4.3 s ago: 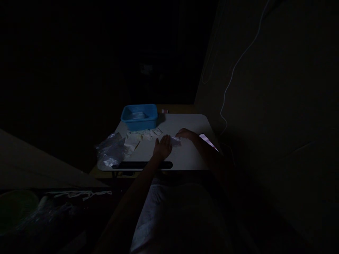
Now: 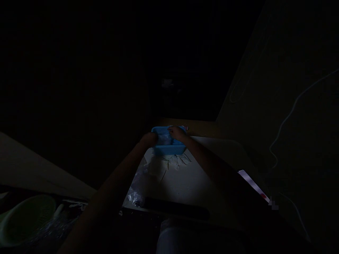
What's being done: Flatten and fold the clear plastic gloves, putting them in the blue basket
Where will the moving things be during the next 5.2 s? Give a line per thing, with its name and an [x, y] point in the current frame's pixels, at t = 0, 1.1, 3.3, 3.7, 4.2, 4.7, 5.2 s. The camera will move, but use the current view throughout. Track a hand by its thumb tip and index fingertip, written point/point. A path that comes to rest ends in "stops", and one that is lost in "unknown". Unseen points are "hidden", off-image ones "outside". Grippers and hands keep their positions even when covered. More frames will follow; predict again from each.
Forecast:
clear plastic glove: hidden [136, 171] [209, 166] [210, 168] [211, 173] [211, 174] [206, 175]
left hand: [156, 139]/[155, 140] [154, 175]/[150, 171] [196, 177]/[194, 169] [196, 177]/[195, 167] [197, 184]/[199, 170] [201, 182]/[197, 173] [193, 178]/[195, 172]
right hand: [170, 132]/[166, 130] [209, 171]/[205, 165] [226, 176]/[220, 168] [216, 181]/[214, 174] [217, 184]/[212, 176] [221, 190]/[217, 187] [217, 190]/[210, 184]

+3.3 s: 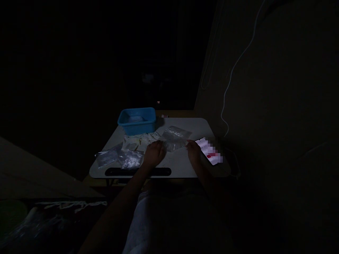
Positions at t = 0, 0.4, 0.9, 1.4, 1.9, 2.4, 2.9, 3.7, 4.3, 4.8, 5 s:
clear plastic glove: [175, 138] [176, 140] [177, 144] [176, 144] [172, 145] [171, 147] [176, 149] [179, 150] [177, 153] stops
left hand: [163, 148]/[162, 143] [163, 148]/[163, 141] [165, 154]/[167, 144] [166, 150]/[164, 145] [162, 150]/[164, 146] [157, 147]/[156, 141] [167, 153]/[169, 147] stops
right hand: [189, 144]/[185, 140] [182, 150]/[181, 146] [182, 152]/[178, 147] [184, 155]/[182, 155] [180, 154]/[175, 152] [182, 159]/[177, 155] [184, 155]/[180, 153] [180, 130]/[178, 129] [170, 138]/[170, 139] [175, 131]/[172, 127] [173, 139]/[169, 135]

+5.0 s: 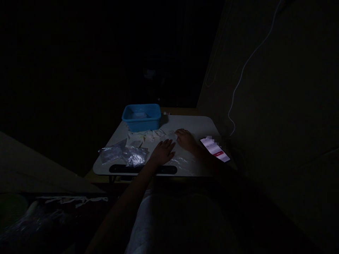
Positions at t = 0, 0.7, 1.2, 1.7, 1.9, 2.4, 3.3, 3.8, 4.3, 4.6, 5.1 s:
left hand: [174, 153]/[175, 144] [174, 152]/[173, 143] [174, 152]/[174, 143] [174, 153]/[174, 144] [174, 152]/[174, 144] [173, 150]/[172, 142] [168, 147]/[168, 143] [171, 149]/[170, 144] [171, 147]/[171, 143] [173, 151]/[177, 145] [181, 159]/[183, 152]
right hand: [179, 136]/[174, 133] [174, 142]/[170, 138] [172, 136]/[167, 134] [171, 133]/[168, 133] [167, 136]/[164, 136] [181, 138]/[176, 134] [199, 149]/[195, 144] [194, 146]/[193, 138] [189, 151]/[188, 137] [188, 153]/[182, 141] [189, 150]/[185, 141]

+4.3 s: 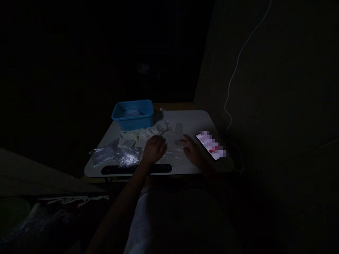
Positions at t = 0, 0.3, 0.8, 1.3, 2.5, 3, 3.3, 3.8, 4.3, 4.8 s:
left hand: [165, 145]/[166, 140] [167, 149]/[171, 142] [176, 157]/[178, 149] [175, 157]/[177, 149] [167, 148]/[165, 144] [168, 149]/[166, 142] [168, 148]/[166, 144] [165, 145]/[162, 137] [167, 146]/[163, 136] [169, 147]/[161, 134]
right hand: [185, 148]/[182, 134] [183, 150]/[177, 138] [184, 146]/[180, 138] [178, 148]/[180, 140] [174, 143]/[172, 136] [174, 146]/[171, 145] [173, 146]/[169, 144] [176, 144]/[172, 135] [176, 143]/[173, 134] [173, 140]/[166, 131]

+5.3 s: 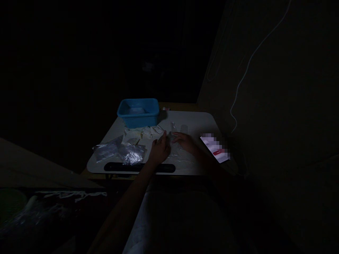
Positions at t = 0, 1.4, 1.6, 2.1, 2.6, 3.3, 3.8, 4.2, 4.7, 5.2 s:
clear plastic glove: [176, 144] [179, 143] [180, 145] [181, 151] [181, 150] [181, 147] [180, 144] [182, 142] [180, 143] [183, 145]
left hand: [168, 146]/[165, 131] [168, 149]/[171, 145] [173, 158]/[176, 150] [170, 173]/[176, 163] [167, 159]/[169, 159] [165, 142]/[164, 143] [169, 153]/[166, 148] [167, 150]/[166, 155] [167, 150]/[164, 157] [176, 153]/[179, 145]
right hand: [177, 140]/[171, 134] [194, 160]/[187, 153] [190, 175]/[188, 164] [197, 168]/[195, 170] [196, 163]/[193, 158] [193, 150]/[193, 154] [193, 147]/[194, 153] [194, 148]/[192, 146] [192, 150]/[193, 141] [191, 152]/[192, 143]

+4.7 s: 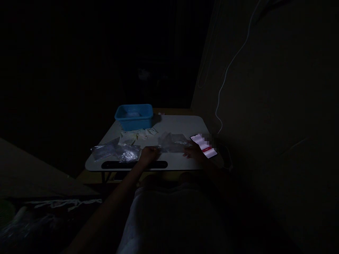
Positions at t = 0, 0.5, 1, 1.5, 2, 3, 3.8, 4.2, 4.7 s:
left hand: [160, 149]/[158, 156] [169, 152]/[172, 145] [172, 153]/[169, 143] [173, 154]/[171, 144] [174, 154]/[171, 144] [173, 154]/[171, 144] [163, 146]/[162, 142] [164, 149]/[164, 140] [165, 150]/[165, 143]
right hand: [184, 149]/[185, 141] [183, 151]/[184, 143] [185, 150]/[184, 143] [176, 133]/[174, 134] [174, 136]/[173, 138] [174, 149]/[170, 143] [185, 149]/[184, 142] [185, 149]/[184, 142] [190, 149]/[187, 144]

